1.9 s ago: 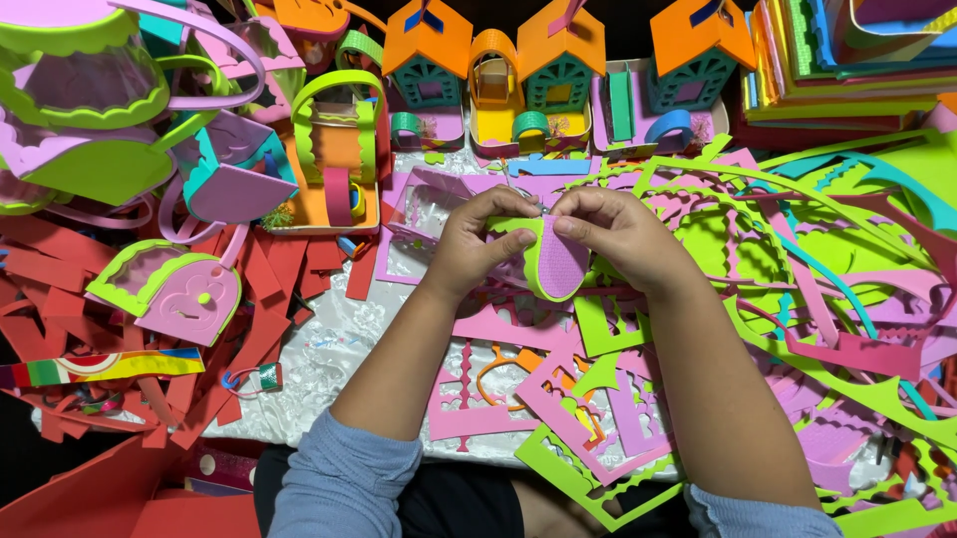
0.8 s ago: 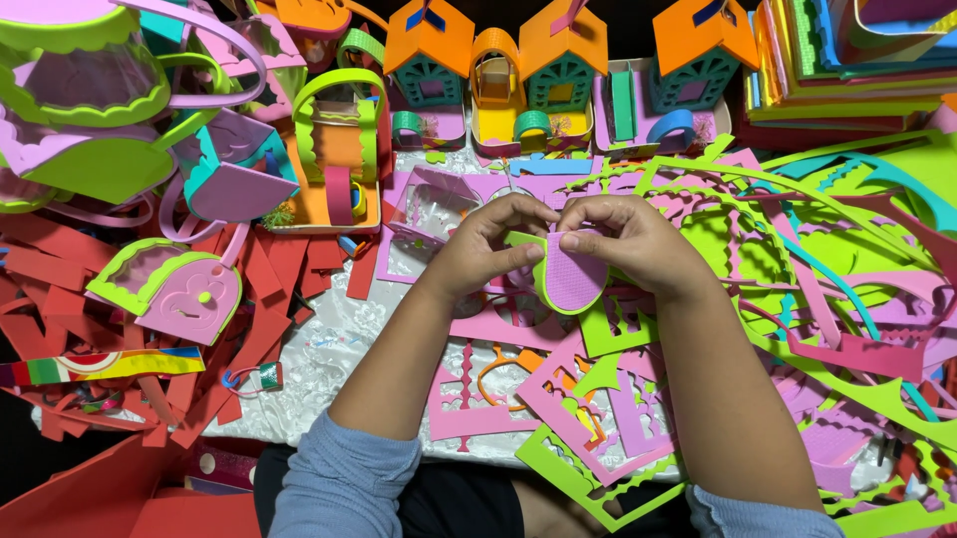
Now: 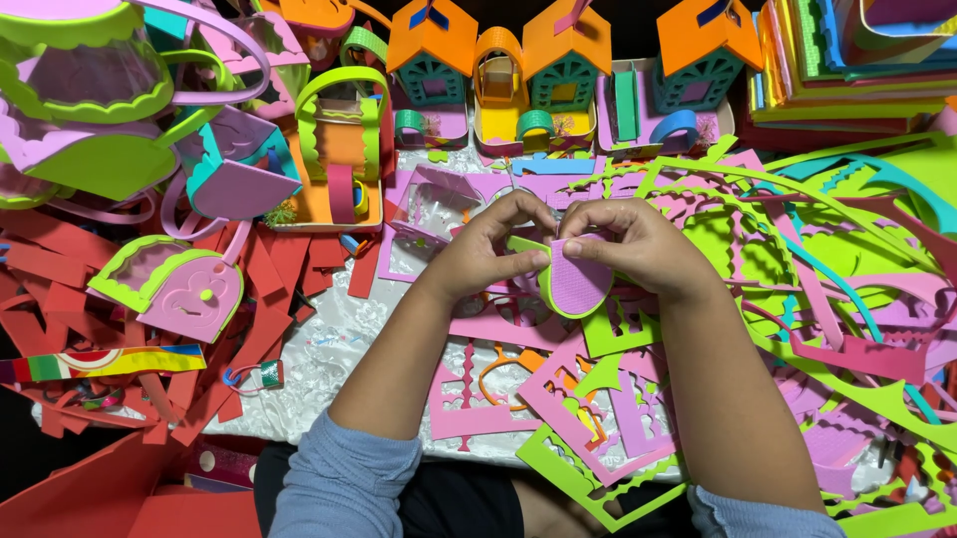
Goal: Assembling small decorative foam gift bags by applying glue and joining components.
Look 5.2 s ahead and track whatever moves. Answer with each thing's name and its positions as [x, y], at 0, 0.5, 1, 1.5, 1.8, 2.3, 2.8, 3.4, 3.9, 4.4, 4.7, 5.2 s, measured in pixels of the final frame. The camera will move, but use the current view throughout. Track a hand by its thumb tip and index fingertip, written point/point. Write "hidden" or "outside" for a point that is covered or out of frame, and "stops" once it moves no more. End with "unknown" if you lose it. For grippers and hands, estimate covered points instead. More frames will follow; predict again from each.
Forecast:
pink and green foam gift bag with clear window: [565, 275] [567, 276] [565, 275] [559, 262] [556, 254] [557, 251] [558, 250] [565, 238] [571, 237] [562, 230] stops
left hand: [548, 259]/[551, 221] [549, 262]/[543, 231] [551, 262]/[543, 231] [543, 241]/[531, 217] [543, 233]/[534, 223] [547, 233]/[543, 221] [548, 231]/[545, 221] [542, 245]/[559, 211] [584, 295]/[567, 207] [595, 269]/[562, 192] [594, 273]/[567, 195] [586, 271]/[558, 191]
right hand: [559, 250]/[564, 257] [558, 251]/[564, 261] [558, 251]/[565, 259] [557, 234]/[561, 242] [560, 226]/[562, 235] [561, 220]/[563, 232] [563, 219]/[563, 226] [577, 203]/[576, 212] [583, 198]/[581, 207] [584, 196]/[580, 204] [588, 198]/[585, 207] [580, 201]/[576, 209]

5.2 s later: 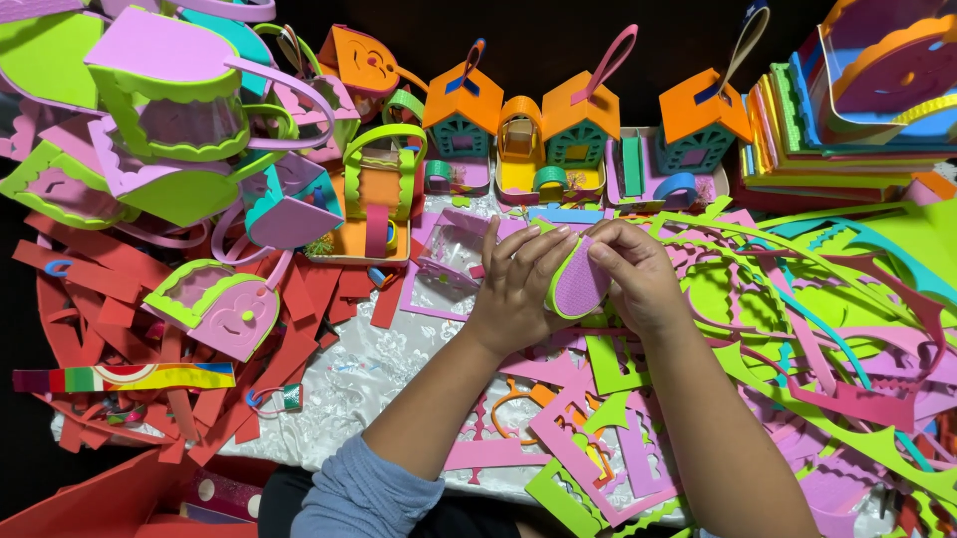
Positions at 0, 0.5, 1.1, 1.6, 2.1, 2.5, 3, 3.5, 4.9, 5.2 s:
pink and green foam gift bag with clear window: [573, 275] [575, 272] [571, 272] [574, 271] [576, 270] [572, 268] [570, 270] [571, 270] [555, 230] [568, 218]
left hand: [597, 310]/[574, 236] [597, 306]/[577, 236] [591, 301]/[570, 233] [596, 301]/[576, 235] [598, 301]/[577, 234] [599, 302]/[570, 226] [598, 305]/[569, 232] [598, 305]/[567, 230] [495, 226]/[520, 206] [552, 287]/[518, 193]
right hand: [592, 247]/[588, 254] [595, 245]/[591, 251] [589, 246]/[586, 255] [591, 245]/[588, 253] [592, 243]/[589, 253] [595, 242]/[584, 245] [588, 245]/[581, 255] [591, 246]/[591, 263] [561, 270]/[616, 193] [616, 227]/[613, 193]

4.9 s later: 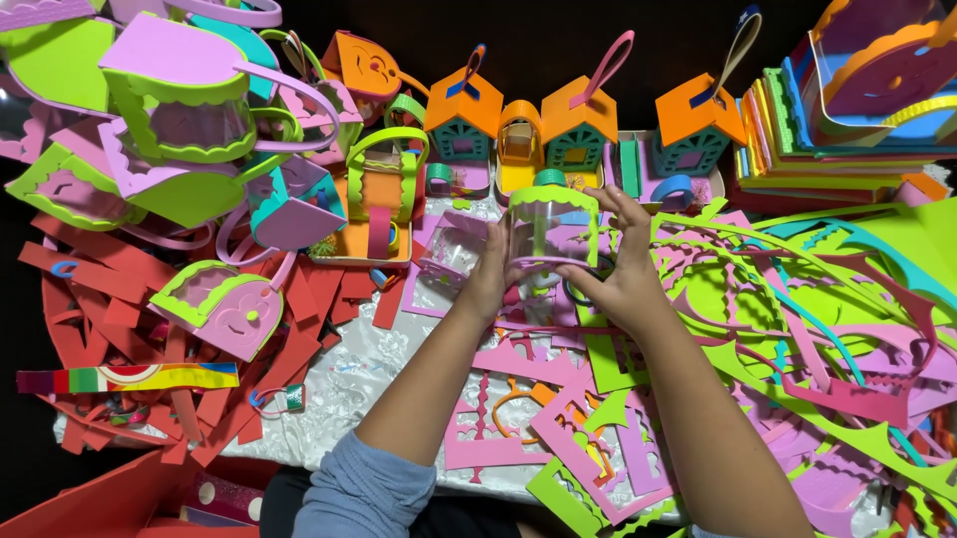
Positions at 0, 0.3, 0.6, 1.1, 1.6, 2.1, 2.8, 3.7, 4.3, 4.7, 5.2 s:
pink and green foam gift bag with clear window: [553, 229] [566, 217] [558, 216] [564, 219] [568, 208] [550, 208] [548, 215] [544, 209] [549, 272] [519, 296] [519, 296]
bunch of green, pink and teal foam offcuts: [783, 293] [783, 293] [783, 293] [783, 293] [783, 293] [783, 293] [770, 304] [769, 305] [778, 312] stops
left hand: [494, 225]/[518, 206] [551, 285]/[517, 193] [558, 268]/[515, 188] [549, 259]/[525, 191] [559, 272]/[511, 191] [528, 243]/[501, 187] [529, 246]/[521, 196] [523, 243]/[507, 192] [535, 330]/[551, 284] [502, 362]/[494, 301] [496, 357]/[475, 288]
right hand: [559, 268]/[612, 192] [613, 226]/[609, 193] [608, 227]/[593, 206] [601, 229]/[594, 197] [590, 234]/[616, 201] [657, 211]/[653, 184] [665, 268]/[666, 257] [706, 310]/[707, 272] [632, 337]/[632, 306] [573, 337]/[582, 311] [613, 325]/[610, 304]

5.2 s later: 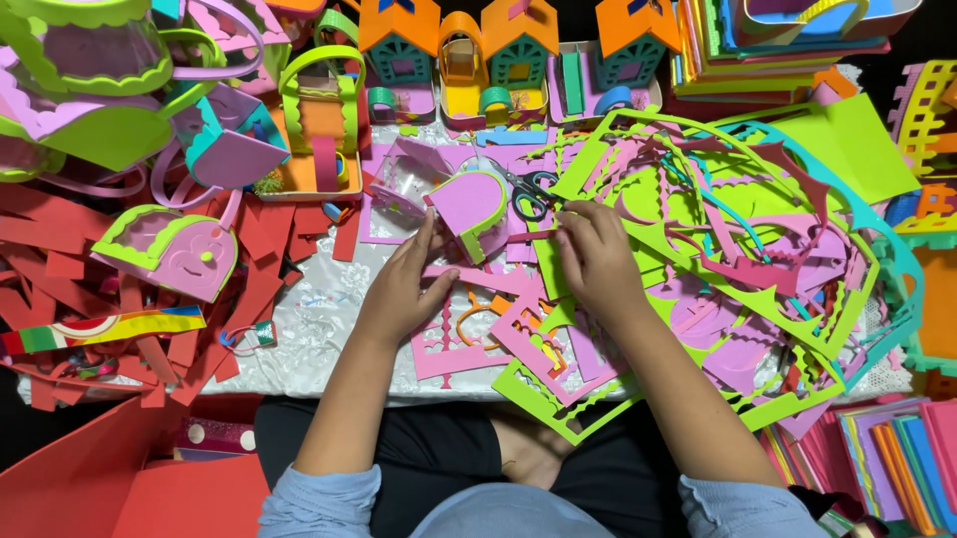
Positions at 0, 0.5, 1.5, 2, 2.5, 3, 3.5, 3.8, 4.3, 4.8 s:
bunch of green, pink and teal foam offcuts: [706, 209] [709, 205] [736, 207] [687, 234] [685, 231] [703, 202] [705, 216] [705, 210] [697, 202] [693, 211]
right hand: [561, 234]/[558, 215] [606, 229]/[621, 193] [904, 181]/[905, 153] [583, 300]/[582, 274] [690, 197]/[727, 149] [781, 156]/[790, 113] [638, 220]/[614, 206] [641, 212]/[620, 207] [875, 91]/[878, 87] [685, 212]/[663, 160]

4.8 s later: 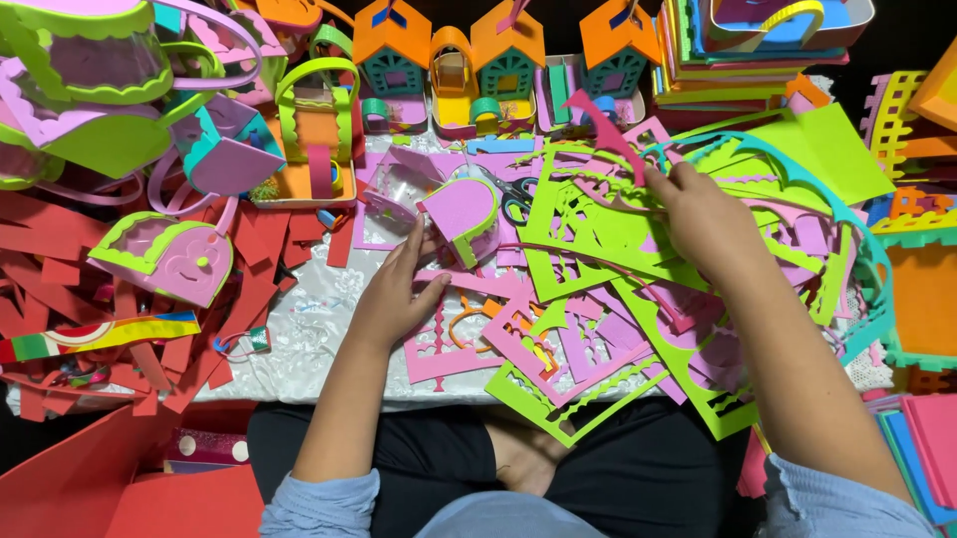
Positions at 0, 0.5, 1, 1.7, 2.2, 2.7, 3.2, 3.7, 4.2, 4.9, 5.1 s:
pink and green foam gift bag with clear window: [462, 220] [462, 220] [462, 220] [461, 197] [485, 145] [490, 162] [470, 162] [475, 169] [480, 170] [496, 175] [499, 176]
lime green scalloped foam strip: hidden hidden hidden hidden hidden hidden hidden [581, 243] [573, 173] [613, 151] [610, 150]
bunch of green, pink and teal foam offcuts: [680, 217] [690, 201] [703, 211] stops
left hand: [449, 278]/[423, 214] [450, 277]/[423, 215] [451, 279]/[423, 215] [477, 251]/[479, 186] [445, 158]/[421, 111] [478, 222]/[419, 121] [446, 170]/[407, 110] [449, 179]/[413, 129] [469, 195]/[435, 141] [500, 222]/[484, 167] [505, 227]/[499, 178]
right hand: [672, 217]/[650, 167] [713, 200]/[683, 175] [656, 212]/[638, 195] [616, 127]/[638, 83] [542, 193]/[554, 98] [510, 203]/[538, 110] [571, 174]/[584, 177] [574, 177]/[590, 179] [580, 155]/[577, 150] [612, 145]/[663, 80] [605, 143]/[649, 81]

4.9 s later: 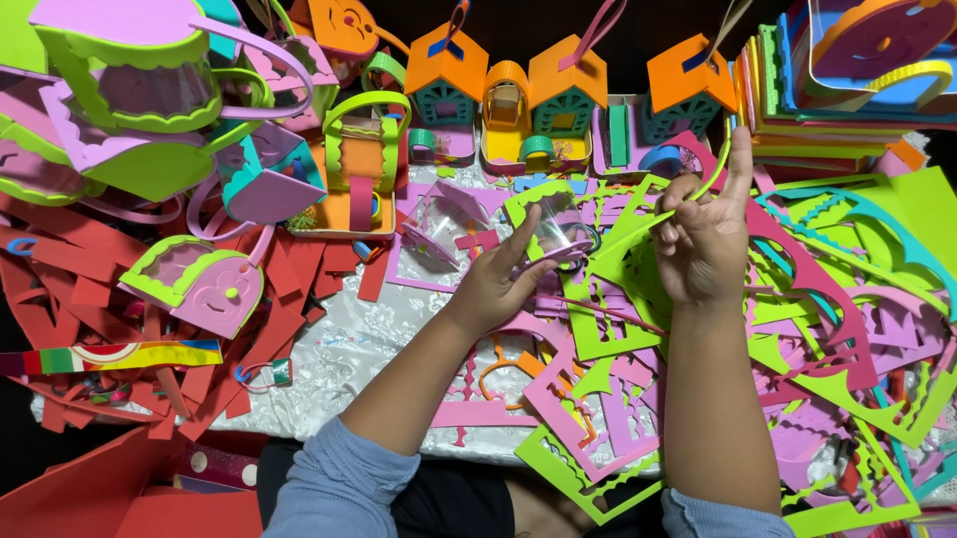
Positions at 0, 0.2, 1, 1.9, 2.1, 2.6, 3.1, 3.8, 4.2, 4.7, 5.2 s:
pink and green foam gift bag with clear window: [546, 223] [548, 223] [546, 222] [543, 217] [548, 237] [536, 233] [522, 219] [513, 206] [514, 205] [512, 197] [509, 198]
lime green scalloped foam strip: [680, 209] [676, 207] [651, 212] [642, 214] [628, 214] [586, 232] [551, 225] [526, 210] [527, 206] stops
left hand: [545, 272]/[535, 215] [550, 278]/[549, 227] [552, 276]/[559, 229] [547, 261]/[552, 241] [529, 248]/[531, 229] [504, 224]/[503, 210] [484, 210]/[484, 195] [466, 200]/[467, 186] stops
right hand: [681, 204]/[745, 137] [672, 201]/[728, 136] [647, 206]/[707, 142] [634, 214]/[696, 141] [625, 224]/[687, 142] [591, 243]/[591, 228] [555, 250]/[548, 230] [534, 271]/[514, 257] [534, 270]/[514, 255] [544, 259]/[516, 254] [527, 264]/[518, 250]

